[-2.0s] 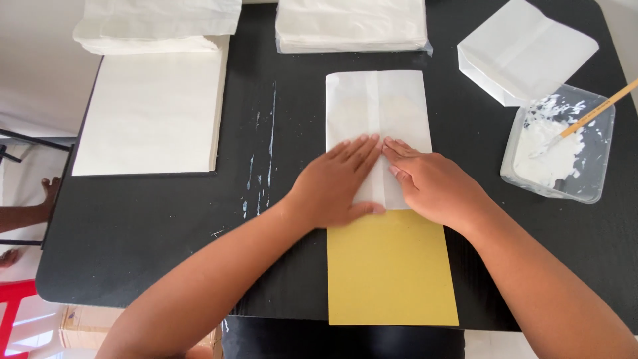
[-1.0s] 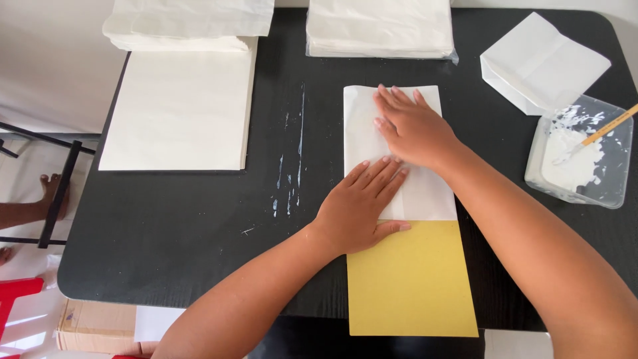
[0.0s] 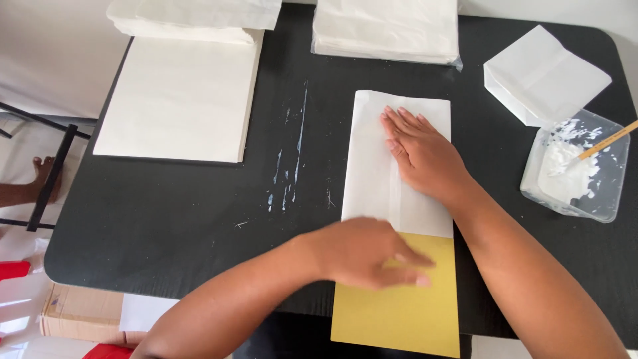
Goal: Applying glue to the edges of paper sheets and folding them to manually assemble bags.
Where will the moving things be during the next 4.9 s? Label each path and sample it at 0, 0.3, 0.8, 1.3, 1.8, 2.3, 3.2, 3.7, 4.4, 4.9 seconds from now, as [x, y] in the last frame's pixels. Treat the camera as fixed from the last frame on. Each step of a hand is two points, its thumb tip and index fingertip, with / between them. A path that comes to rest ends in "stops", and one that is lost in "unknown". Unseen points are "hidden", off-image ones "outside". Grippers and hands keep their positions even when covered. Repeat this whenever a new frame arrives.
left hand: [421, 273]/[427, 247] [410, 289]/[412, 216] [431, 290]/[429, 241] [402, 245]/[399, 189] [409, 259]/[407, 221] [398, 137]/[403, 94] [400, 141]/[411, 108] [401, 267]/[414, 210] [397, 232]/[407, 178] [399, 123]/[399, 87]
right hand: [390, 141]/[381, 115] [391, 140]/[380, 115] [387, 134]/[379, 111] [421, 145]/[411, 124] [423, 239]/[428, 180] [422, 239]/[426, 181] [421, 239]/[425, 181] [419, 235]/[425, 176] stops

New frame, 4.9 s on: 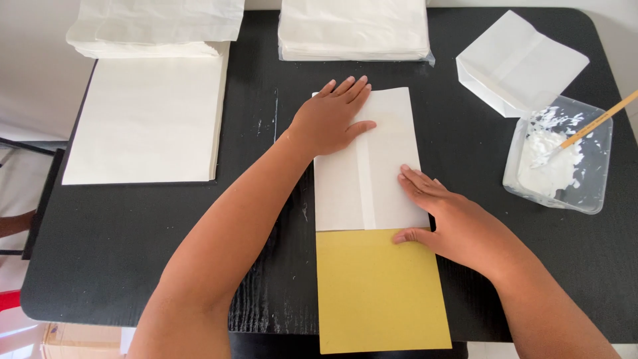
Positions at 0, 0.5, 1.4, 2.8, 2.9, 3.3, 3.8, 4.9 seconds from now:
white paper bag wrapped around yellow card: [368, 160] [368, 160] [368, 160] [350, 158] [351, 156] [352, 158] [358, 160] [355, 164]
left hand: [371, 127]/[368, 89] [373, 293]/[376, 246] [370, 236]/[366, 183] [335, 143]/[316, 119] [334, 142]/[318, 118] [339, 143]/[322, 110] [356, 158]/[327, 112] [331, 138]/[326, 120]
right hand: [395, 238]/[399, 175] [393, 236]/[399, 175] [385, 239]/[394, 179] [371, 143]/[381, 114] [372, 140]/[382, 113] [377, 132]/[384, 110] [367, 136]/[382, 112] [375, 134]/[387, 118]

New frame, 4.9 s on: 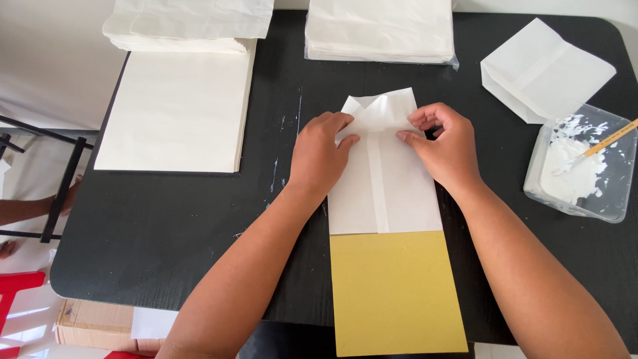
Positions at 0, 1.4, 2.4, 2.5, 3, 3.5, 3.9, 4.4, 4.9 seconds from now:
left hand: [354, 138]/[350, 120] [354, 135]/[350, 123] [384, 136]/[381, 108] [390, 133]/[381, 115] [390, 126]/[383, 124] [383, 146]/[372, 105] [346, 147]/[355, 139] [353, 164]/[357, 152] [371, 169]/[373, 153]
right hand: [399, 136]/[412, 120] [404, 134]/[406, 120] [405, 145]/[408, 137] [405, 146]/[409, 139] [408, 145]/[416, 139] [412, 141]/[417, 142] [411, 144]/[410, 141] [404, 156]/[405, 145] [400, 159]/[405, 147]

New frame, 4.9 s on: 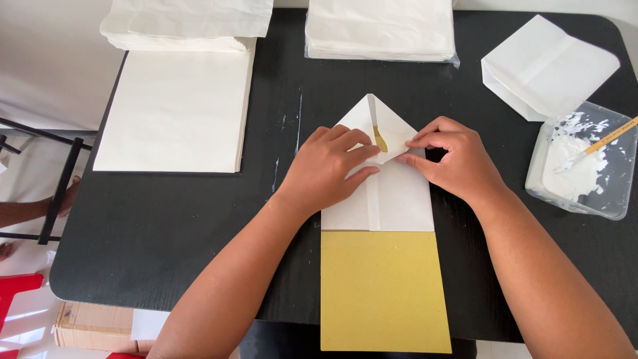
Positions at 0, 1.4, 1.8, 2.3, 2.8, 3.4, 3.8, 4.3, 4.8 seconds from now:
left hand: [374, 169]/[376, 152] [380, 182]/[383, 163] [373, 190]/[364, 130] [361, 193]/[357, 143] [378, 223]/[368, 163] [381, 220]/[370, 160] [391, 196]/[376, 182] [391, 192]/[379, 171] [376, 187]/[373, 168]
right hand: [403, 158]/[408, 145] [402, 166]/[407, 151] [409, 172]/[397, 153] [400, 188]/[393, 156] [386, 198]/[383, 161] [377, 215]/[379, 164] [379, 217]/[385, 157] [381, 213]/[393, 155] [380, 210]/[383, 162]

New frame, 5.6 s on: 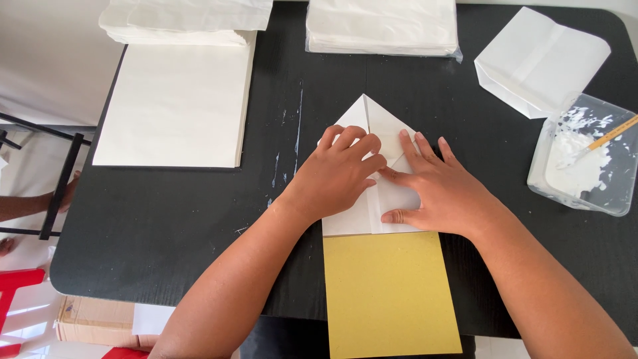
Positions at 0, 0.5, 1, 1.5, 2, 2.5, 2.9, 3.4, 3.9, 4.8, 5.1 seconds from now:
left hand: [371, 178]/[376, 169] [369, 180]/[373, 175] [372, 180]/[379, 177] [374, 183]/[383, 180] [381, 170]/[381, 126] [374, 157]/[378, 122] [365, 158]/[369, 123] [375, 163]/[387, 134] [372, 163]/[386, 137] [377, 166]/[382, 131] [384, 182]/[384, 136]
right hand: [376, 221]/[378, 171] [383, 201]/[397, 146] [384, 202]/[398, 146] [384, 197]/[400, 143] [388, 197]/[399, 143] [386, 196]/[392, 147] [379, 205]/[374, 158] [400, 179]/[387, 152] [379, 208]/[377, 183] [400, 184]/[391, 161] [395, 184]/[388, 167]

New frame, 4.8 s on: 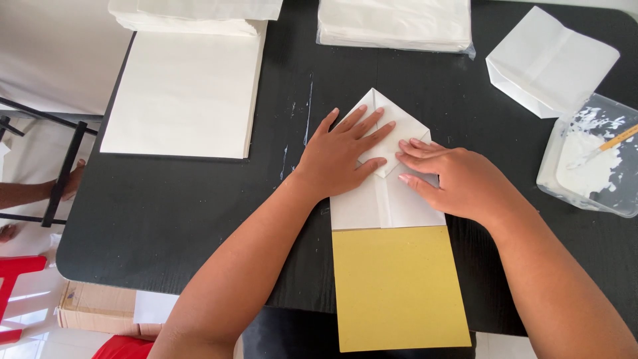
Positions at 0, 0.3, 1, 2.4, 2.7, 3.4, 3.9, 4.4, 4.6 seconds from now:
left hand: [385, 160]/[391, 125] [392, 176]/[393, 130] [380, 171]/[375, 134] [398, 191]/[395, 137] [396, 197]/[399, 169] [386, 195]/[386, 157] [403, 191]/[398, 144] [409, 236]/[399, 166] [408, 238]/[408, 161]
right hand: [408, 178]/[399, 155] [403, 179]/[396, 161] [418, 182]/[397, 160] [416, 183]/[399, 157] [414, 183]/[398, 160] [397, 146]/[392, 123] [404, 141]/[394, 120] [345, 136]/[335, 124] [356, 115]/[344, 103]

